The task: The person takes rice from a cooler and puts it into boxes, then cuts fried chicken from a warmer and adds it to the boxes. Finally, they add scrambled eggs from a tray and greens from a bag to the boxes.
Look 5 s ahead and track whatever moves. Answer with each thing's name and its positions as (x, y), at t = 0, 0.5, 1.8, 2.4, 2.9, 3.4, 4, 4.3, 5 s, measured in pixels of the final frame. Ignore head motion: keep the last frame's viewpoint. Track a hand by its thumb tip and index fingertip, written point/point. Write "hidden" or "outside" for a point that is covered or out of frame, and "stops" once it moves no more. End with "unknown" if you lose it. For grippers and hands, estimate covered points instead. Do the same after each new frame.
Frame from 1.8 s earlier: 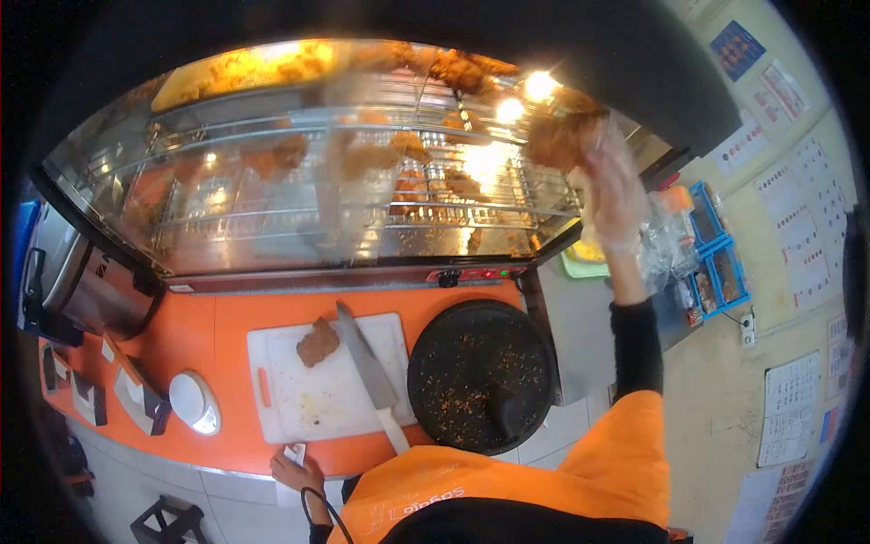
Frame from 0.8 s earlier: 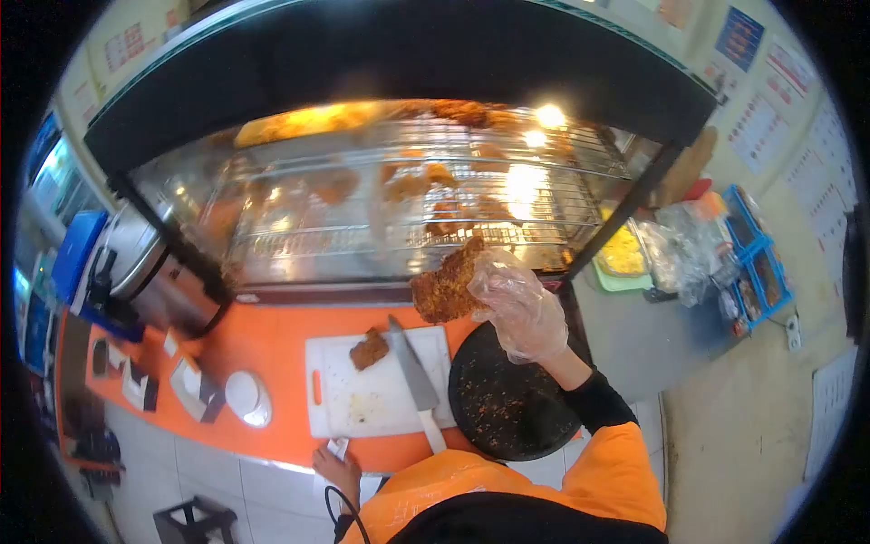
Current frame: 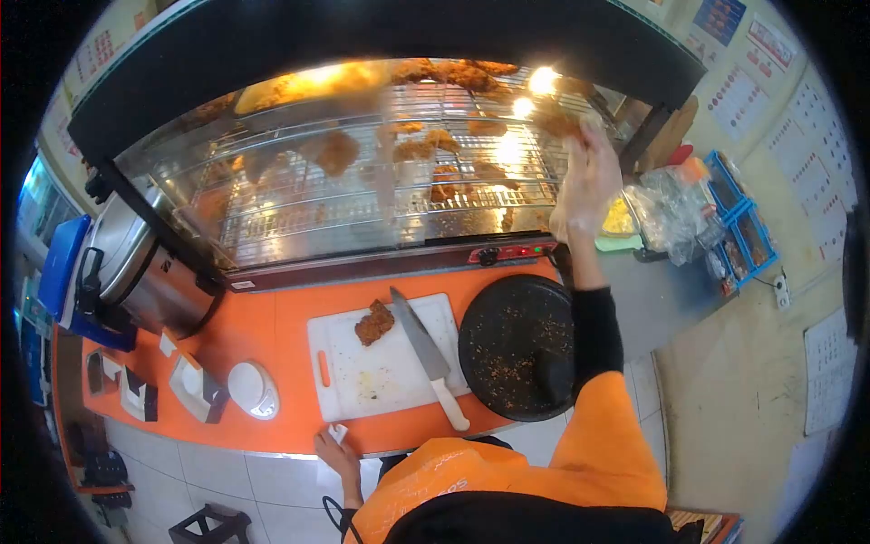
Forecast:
broad fried chicken piece: (557, 122) (572, 85) hidden hidden hidden hidden hidden hidden hidden
long fried chicken piece: hidden hidden hidden (567, 81) (550, 214) (363, 383) (372, 376) stops
white-handled knife: (430, 358) (430, 358) (430, 358) (430, 358) (430, 358) (430, 358) (399, 392) (390, 399) (394, 385)
paper receipt: (334, 439) (333, 433) (329, 438) (330, 435) (318, 445) (268, 460) (292, 393) (327, 335) (327, 327)
left hand: (341, 444)/(329, 427) (339, 431)/(320, 420) (337, 424)/(323, 424) (335, 428)/(322, 425) (321, 436)/(310, 428) (268, 452)/(269, 445) (298, 385)/(290, 374) (344, 340)/(347, 321) (346, 331)/(348, 312)
right hand: (573, 142)/(582, 130) (601, 96)/(605, 95) (559, 58)/(569, 51) (583, 80)/(595, 74) (548, 247)/(515, 238) (372, 375)/(371, 354) (403, 417)/(404, 406) (390, 414)/(394, 409) (398, 397)/(401, 389)

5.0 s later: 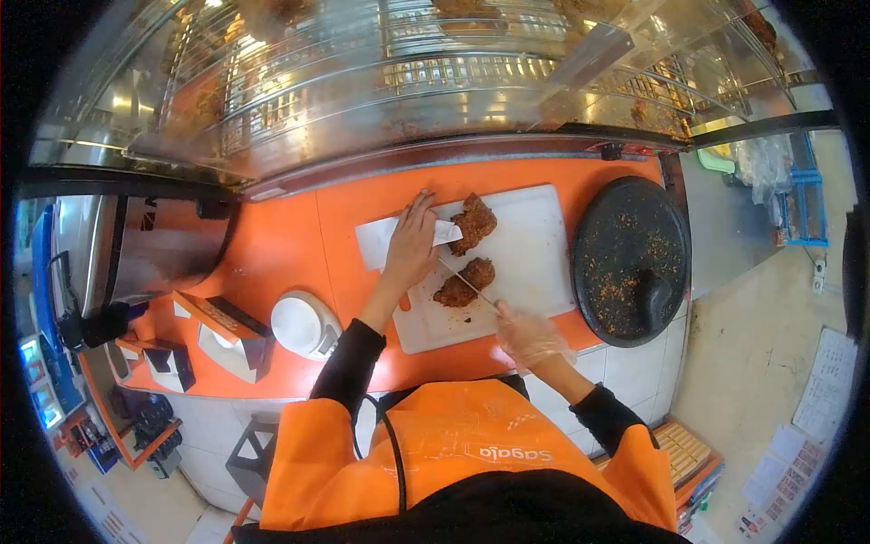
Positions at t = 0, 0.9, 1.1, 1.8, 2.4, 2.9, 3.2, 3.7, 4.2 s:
white-handled knife: (489, 303) (482, 300) (469, 314) (504, 286) (494, 291) (487, 237) (509, 268) (503, 270) (485, 268)
paper receipt: (405, 238) (395, 236) (383, 259) (405, 234) (385, 261) (370, 261) (430, 213) (428, 202) (405, 223)
left hand: (431, 241)/(434, 216) (420, 238)/(423, 215) (408, 253)/(411, 235) (429, 234)/(431, 211) (420, 252)/(416, 238) (383, 253)/(381, 240) (451, 219)/(457, 192) (463, 212)/(468, 186) (435, 226)/(439, 202)
right hand: (503, 326)/(504, 314) (491, 331)/(491, 320) (492, 341)/(495, 328) (524, 310)/(519, 301) (518, 307)/(511, 290) (515, 268)/(505, 248) (523, 285)/(520, 272) (512, 287)/(513, 274) (507, 289)/(502, 274)

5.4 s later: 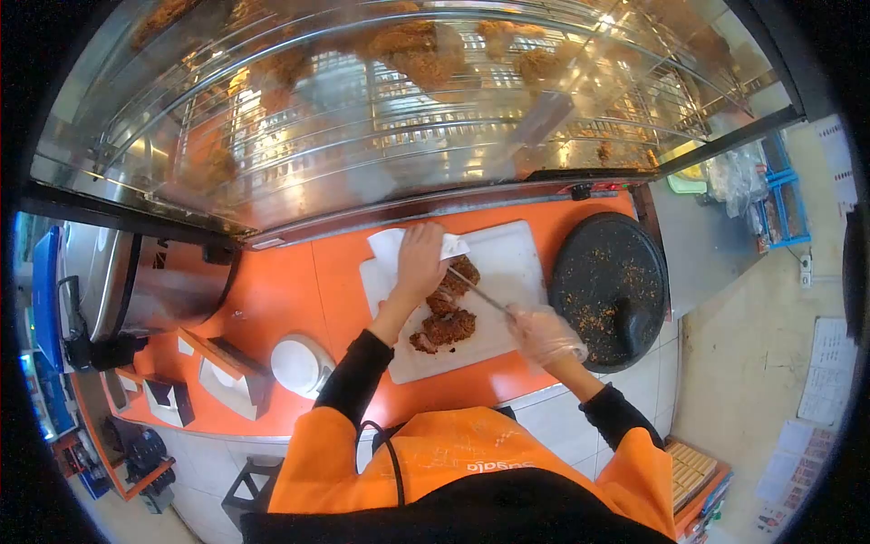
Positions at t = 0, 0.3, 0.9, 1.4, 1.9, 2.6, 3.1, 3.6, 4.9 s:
squarish fried chicken piece: (453, 283) (453, 283) (453, 283) (453, 283) (458, 273) (487, 289) (495, 273) (497, 281) (258, 377)
white-handled knife: (495, 303) (499, 298) (571, 312) (608, 316) stops
paper receipt: (412, 248) (422, 242) (398, 313) (356, 543) outside (195, 505) (235, 439) (254, 409) (233, 434)
left hand: (440, 257)/(438, 234) (456, 248)/(453, 224) (409, 300)/(413, 285) (345, 523)/(349, 511) outside (182, 504)/(174, 472) (220, 425)/(221, 414) (234, 392)/(223, 384) (221, 426)/(215, 414)
right hand: (510, 323)/(511, 314) (516, 315)/(513, 305) (571, 357)/(582, 337) (495, 327)/(519, 286) (444, 288)/(451, 260) (468, 295)/(486, 285) (476, 294)/(495, 268) (490, 298)/(486, 266) (464, 325)/(454, 309)

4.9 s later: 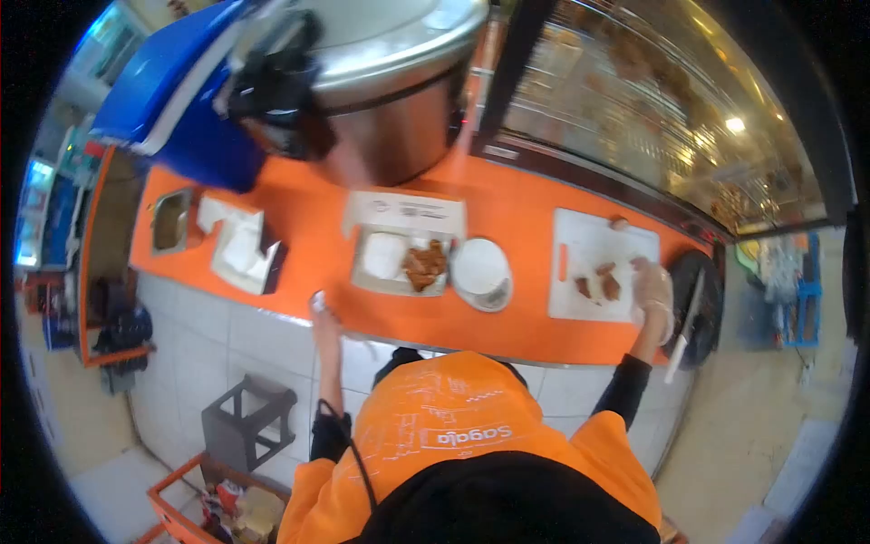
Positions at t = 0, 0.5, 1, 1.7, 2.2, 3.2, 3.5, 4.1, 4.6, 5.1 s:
long fried chicken piece: (601, 284) (601, 284) (601, 284) (590, 282) (607, 279) (339, 249) (235, 261) (240, 261) (280, 264) (309, 280)
squarish fried chicken piece: (424, 264) (424, 264) (424, 264) (424, 264) (424, 264) (424, 264) (424, 264) (424, 264) (424, 264) (447, 282)
paper receipt: (333, 324) (355, 331) (375, 343) (384, 347) (383, 346) (218, 296) (226, 283) (231, 282) (231, 283) (254, 325)
cardboard meal box with rice: (402, 250) (402, 250) (402, 250) (402, 250) (402, 250) (402, 250) (402, 250) (402, 250) (439, 254) (428, 257)
cardboard meal box with rice: (246, 250) (246, 250) (246, 250) (246, 250) (246, 250) (246, 250) (259, 232) (257, 246) (263, 250) (280, 263)
left hand: (325, 308)/(317, 294) (344, 311)/(340, 301) (357, 324)/(353, 316) (365, 327)/(360, 319) (365, 326)/(359, 319) (207, 275)/(198, 268) (222, 253)/(219, 243) (233, 264)/(231, 255) (233, 264)/(236, 266) (238, 285)/(248, 287)
right hand: (641, 274)/(634, 262) (612, 274)/(610, 262) (621, 234)/(619, 229) (608, 284)/(594, 277) (616, 282)/(626, 269) (328, 250)/(335, 224) (232, 279)/(231, 267) (253, 282)/(247, 268) (452, 288)/(463, 291) (466, 312)/(481, 296)

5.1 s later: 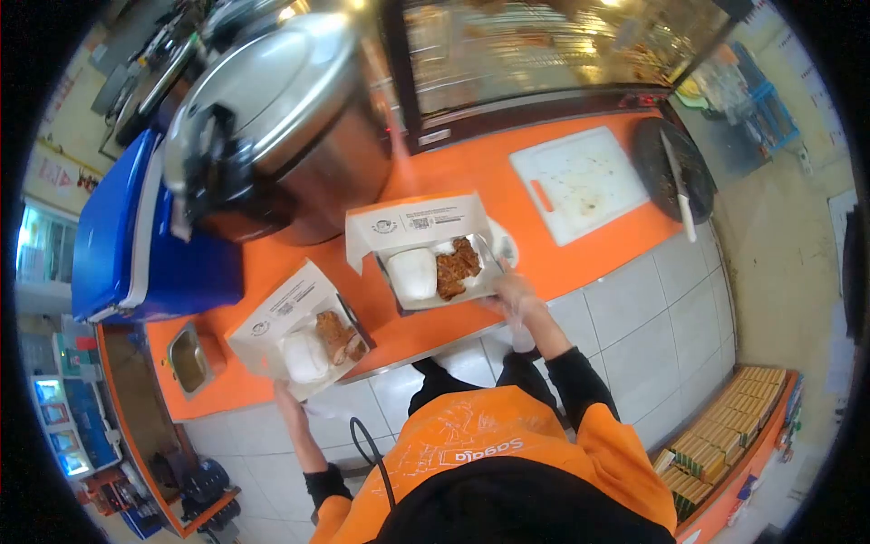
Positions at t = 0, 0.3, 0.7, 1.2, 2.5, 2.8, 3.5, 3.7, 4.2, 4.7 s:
long fried chicken piece: (339, 337) (527, 304) (694, 218) (705, 154) (715, 138) stops
squarish fried chicken piece: (457, 268) (640, 280) (743, 241) (738, 166) hidden hidden (719, 145) stops
paper receipt: (313, 407) (451, 400) (661, 276) (694, 193) (729, 94) (730, 92) (737, 90) (738, 92) (752, 116) (751, 137)
cardboard meal box with rice: (428, 258) (613, 257) (738, 222) (732, 152) (726, 130) stops
cardboard meal box with rice: (304, 337) (469, 294) (679, 201) (701, 142) (714, 129) stops
clear plastic bag of greens: (722, 85) (722, 85) (722, 85) (722, 85) (722, 85) (722, 85) (722, 85) (722, 85) (722, 85) (691, 72)
left hand: (279, 379)/(288, 377) (418, 334)/(420, 331) (652, 225)/(647, 228) (682, 150)/(677, 152) (727, 86)/(717, 78) (726, 86)/(714, 80) (735, 79)/(731, 78) (738, 82)/(732, 80) (753, 111)/(739, 95) (757, 135)/(739, 121)
right hand: (488, 282)/(492, 263) (670, 302)/(659, 281) (752, 259)/(741, 252) (744, 175)/(737, 173) (736, 108)/(734, 103) (737, 105)/(738, 99) (744, 97)/(740, 95) (744, 102)/(742, 103) (733, 81)/(729, 79) (689, 65)/(686, 60)

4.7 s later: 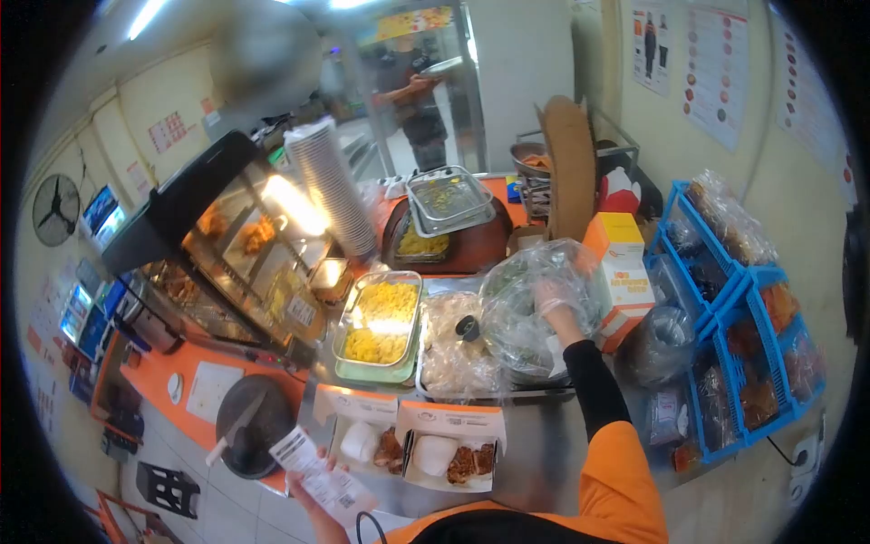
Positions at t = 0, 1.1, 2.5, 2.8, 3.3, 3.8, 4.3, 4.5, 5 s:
paper receipt: (321, 476) (339, 476) (337, 430) (345, 430) (332, 439) (321, 456) (278, 441) (279, 415) (323, 388)
sprig of green leaves: hidden hidden (340, 417) (349, 415) (359, 424) stops
sprig of green leaves: hidden hidden (467, 444) (432, 429) stops
left hand: (297, 474)/(302, 434) (319, 469)/(320, 435) (340, 425)/(349, 414) (350, 424)/(359, 420) (328, 447)/(337, 424) (324, 459)/(334, 437) (284, 447)/(280, 414) (284, 430)/(276, 396) (327, 377)/(325, 363)
right hand: (533, 291)/(536, 279) (551, 282)/(554, 271) (445, 436)/(452, 432) (433, 441)/(426, 433) (493, 436)/(489, 432) (480, 459)/(479, 450) (422, 368)/(407, 355) (391, 337)/(396, 329) (381, 378)/(391, 386)

